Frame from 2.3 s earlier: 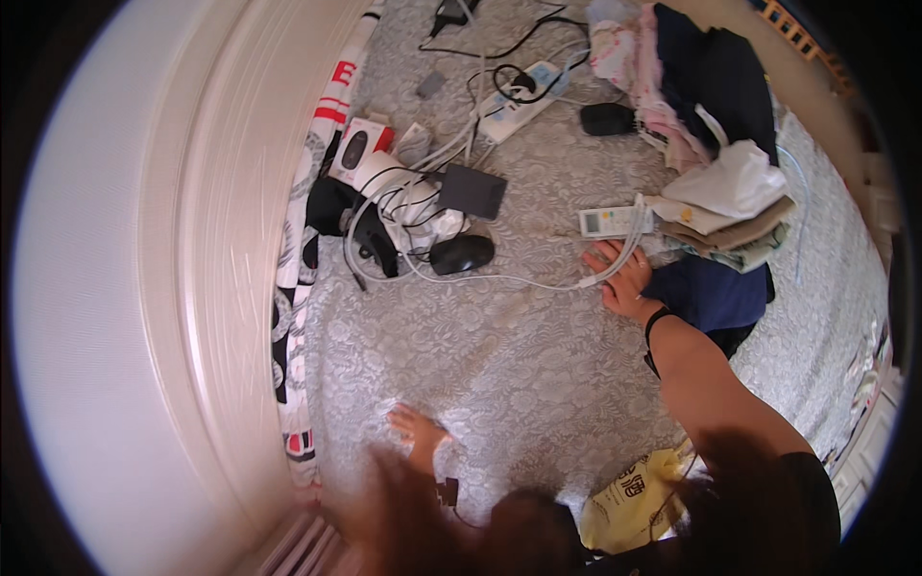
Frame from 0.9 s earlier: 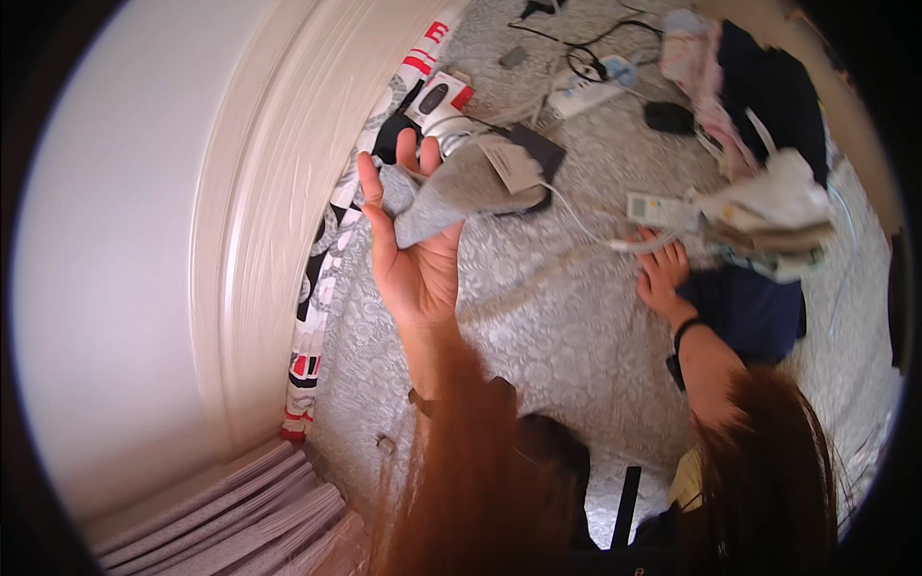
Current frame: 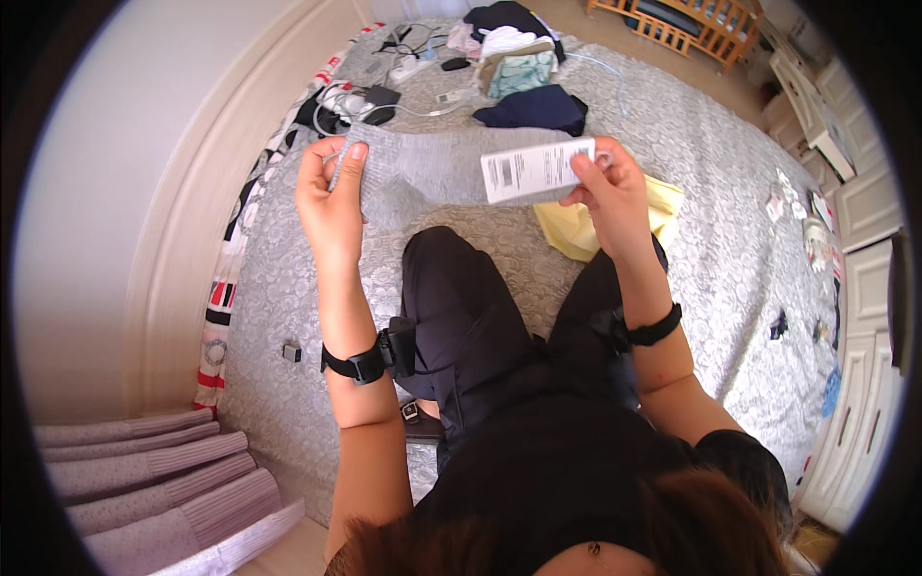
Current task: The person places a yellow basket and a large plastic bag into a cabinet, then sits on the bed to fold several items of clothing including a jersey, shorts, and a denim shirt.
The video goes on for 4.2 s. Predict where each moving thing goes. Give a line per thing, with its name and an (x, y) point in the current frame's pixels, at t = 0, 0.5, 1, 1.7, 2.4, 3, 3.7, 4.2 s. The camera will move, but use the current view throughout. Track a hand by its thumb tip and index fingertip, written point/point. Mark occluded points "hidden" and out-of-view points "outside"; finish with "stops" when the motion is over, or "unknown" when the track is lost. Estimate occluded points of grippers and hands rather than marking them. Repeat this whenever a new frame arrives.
gray sock with paper tag: (461, 170) (458, 217) (409, 182) (496, 200) (550, 196) stops
yellow printed bag: (583, 223) (583, 223) (620, 186) (770, 184) (747, 218) stops
small black garment: (572, 115) (572, 115) (572, 115) (572, 115) (577, 122) (603, 231) (520, 144) (482, 111)
small folded blue garment: (530, 109) (530, 109) (530, 109) (530, 109) (530, 109) (530, 109) (566, 117) (539, 101)
left hand: (353, 160)/(344, 162) (408, 184)/(407, 188) (425, 160)/(417, 160) (564, 192)/(556, 186) (564, 222)/(559, 207) (588, 199)/(584, 197) (608, 87)/(605, 78) (616, 59)/(611, 52)
right hand: (570, 170)/(565, 163) (560, 205)/(555, 203) (664, 213)/(688, 224) (716, 214)/(710, 213) (597, 114)/(589, 116) (664, 223)/(654, 220) (662, 153)/(666, 125) (653, 101)/(657, 96)

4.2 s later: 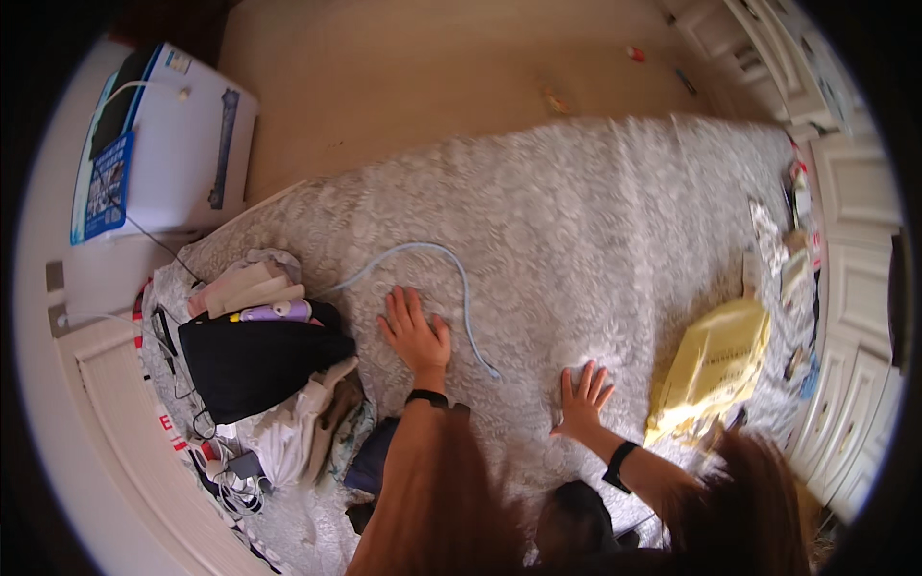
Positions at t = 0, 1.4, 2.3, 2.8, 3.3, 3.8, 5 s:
gray floral bedspread: (547, 288) (547, 288) (547, 288) (358, 427) (374, 348) (349, 307) (340, 324)
left hand: (432, 326)/(409, 303) (374, 384)/(357, 358) (309, 398)/(306, 407) (345, 352)/(352, 413) (320, 365)/(347, 380) (285, 310)/(272, 354) (442, 251)/(435, 256)
right hand: (546, 439)/(559, 370) (297, 314)/(301, 230) (288, 288)/(286, 256) (314, 235)/(316, 227) (401, 271)/(416, 265) (369, 256)/(386, 250) (502, 238)/(513, 225)

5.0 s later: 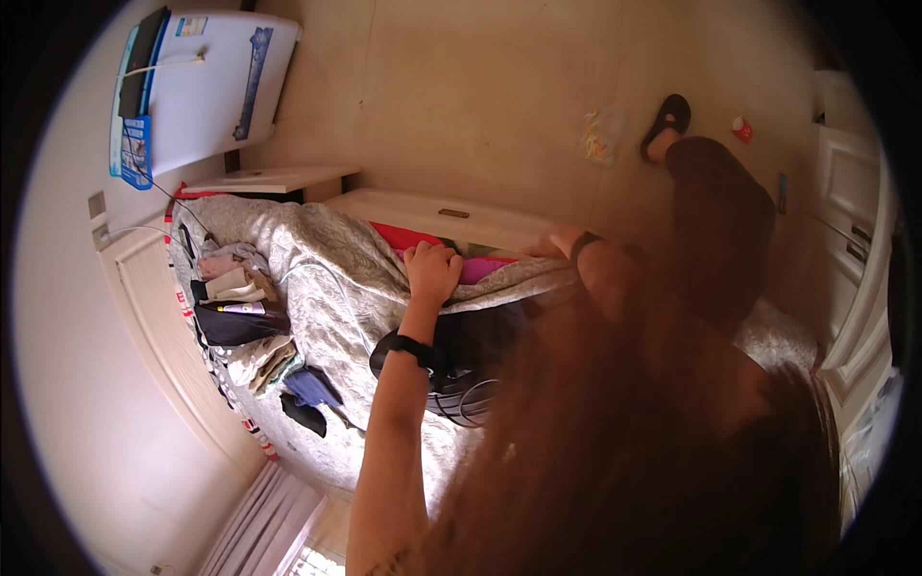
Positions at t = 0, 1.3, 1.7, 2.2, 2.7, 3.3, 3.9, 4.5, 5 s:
wide cream drawer: (454, 216) (456, 210) (456, 190) (461, 132) (492, 105) (514, 72) stops
white shorts: hidden hidden hidden (292, 189) (292, 189) (292, 189) (346, 203) (397, 570) outside
gray floral bedspread: (346, 310) (342, 302) (354, 296) (357, 294) (359, 304) (361, 303) (368, 298) (410, 512) (410, 512)
left hand: (451, 269)/(446, 268) (441, 248)/(435, 243) (438, 252)/(434, 244) (443, 247)/(439, 243) (447, 247)/(444, 244) (450, 246)/(445, 241) (460, 247)/(452, 242) (533, 352)/(507, 243) (350, 493)/(322, 471)
right hand: (521, 262)/(543, 245) (461, 220)/(473, 221) (463, 200)/(475, 200) (481, 120)/(493, 88) (548, 85)/(542, 68) (458, 94)/(422, 69) (492, 196)/(478, 183) (549, 442)/(530, 355) (370, 524)/(369, 493)

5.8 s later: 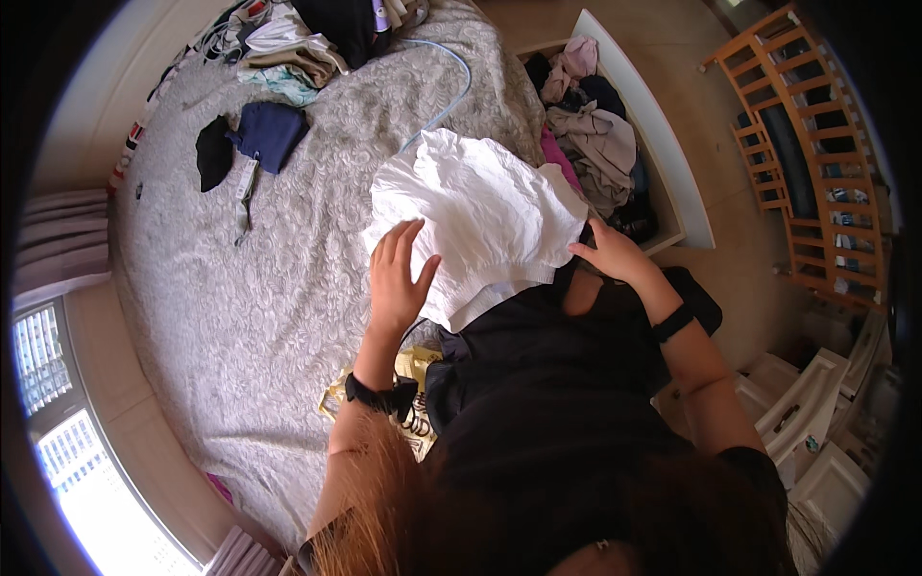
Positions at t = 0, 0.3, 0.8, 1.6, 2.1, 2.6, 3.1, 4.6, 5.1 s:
white shorts: (475, 223) (475, 221) (474, 233) (538, 210) (548, 199) (400, 139) (376, 187) (368, 176) (368, 176)
white number 7 jersey: hidden hidden hidden hidden hidden hidden hidden (759, 90) (573, 66)
left hand: (452, 288)/(442, 252) (505, 268)/(488, 219) (438, 296)/(425, 259) (434, 209)/(409, 187) (508, 220)/(459, 187) (322, 143)/(343, 143) (339, 179)/(305, 170) (662, 133)/(627, 92) (237, 23)/outside
right hand: (564, 264)/(577, 245) (600, 211)/(581, 206) (561, 252)/(582, 231) (541, 292)/(528, 286) (560, 218)/(556, 204) (416, 149)/(437, 110) (413, 179)/(421, 152) (812, 60)/(788, 46) (699, 52)/(660, 20)

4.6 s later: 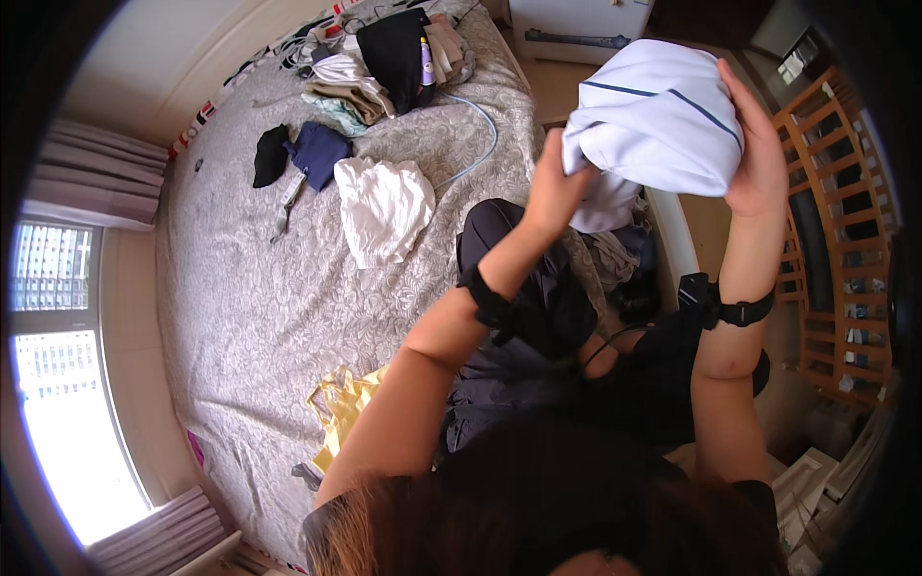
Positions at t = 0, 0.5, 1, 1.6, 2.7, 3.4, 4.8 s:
white number 7 jersey: (651, 122) (471, 137) (417, 71) (538, 254) (537, 301) (518, 237) (528, 254)
left hand: (595, 181)/(567, 147) (278, 99)/(284, 62) unknown
right hand: (715, 75)/(688, 71) (585, 101)/(579, 80) (663, 150)/(645, 128) (634, 301)/(619, 278) (664, 306)/(660, 304) (576, 255)/(585, 258) (627, 272)/(621, 258)

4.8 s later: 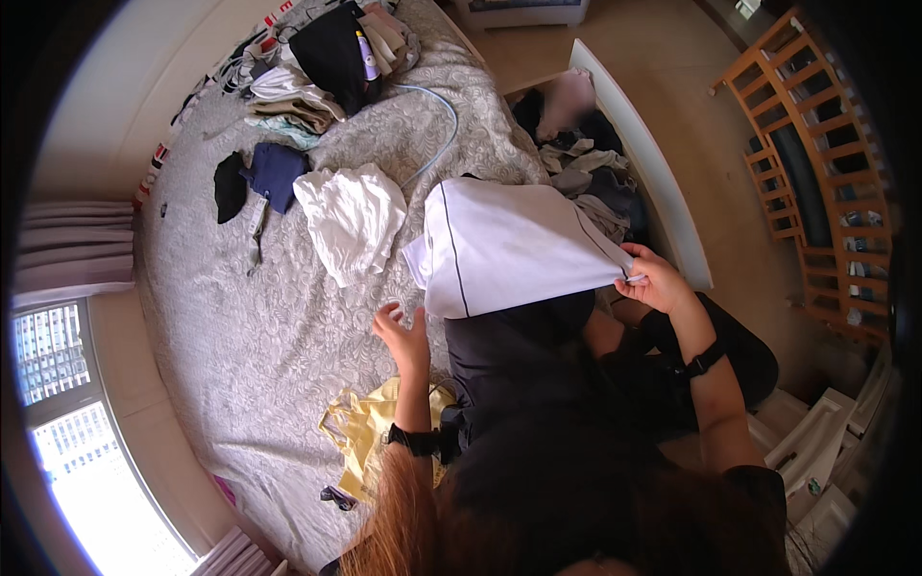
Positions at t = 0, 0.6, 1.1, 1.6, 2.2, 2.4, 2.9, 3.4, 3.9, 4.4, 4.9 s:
white number 7 jersey: (511, 248) (479, 254) (473, 249) (477, 244) (507, 254) (460, 263) (374, 232) stops
black garment with purple print: (334, 55) (334, 55) (334, 55) (334, 55) (334, 55) (334, 55) (334, 55) (334, 55) (322, 65) (308, 129) (312, 124)
beige garment: (385, 37) (385, 37) (385, 37) (385, 37) (385, 37) (385, 37) (385, 37) (385, 37) (385, 37) (279, 101) (275, 123)
dark navy folded garment: hidden hidden hidden hidden hidden hidden hidden hidden (339, 9) (291, 47) (276, 88)
left hand: (418, 320)/(398, 314) (529, 359)/(533, 327) (435, 319)/(442, 319) (479, 317)/(475, 290) (481, 306)/(472, 299) (412, 310)/(411, 298) (293, 365)/(267, 361) (352, 260)/(329, 245) (375, 62)/(335, 44) (278, 100)/(274, 103) (272, 118)/(258, 121)
right hand: (627, 278)/(618, 258) (490, 335)/(456, 278) (491, 311)/(471, 289) (497, 347)/(479, 314) (515, 287)/(517, 285) (455, 304)/(454, 294) (358, 357)/(366, 353) (469, 190)/(484, 148) (474, 196)/(484, 132) stops

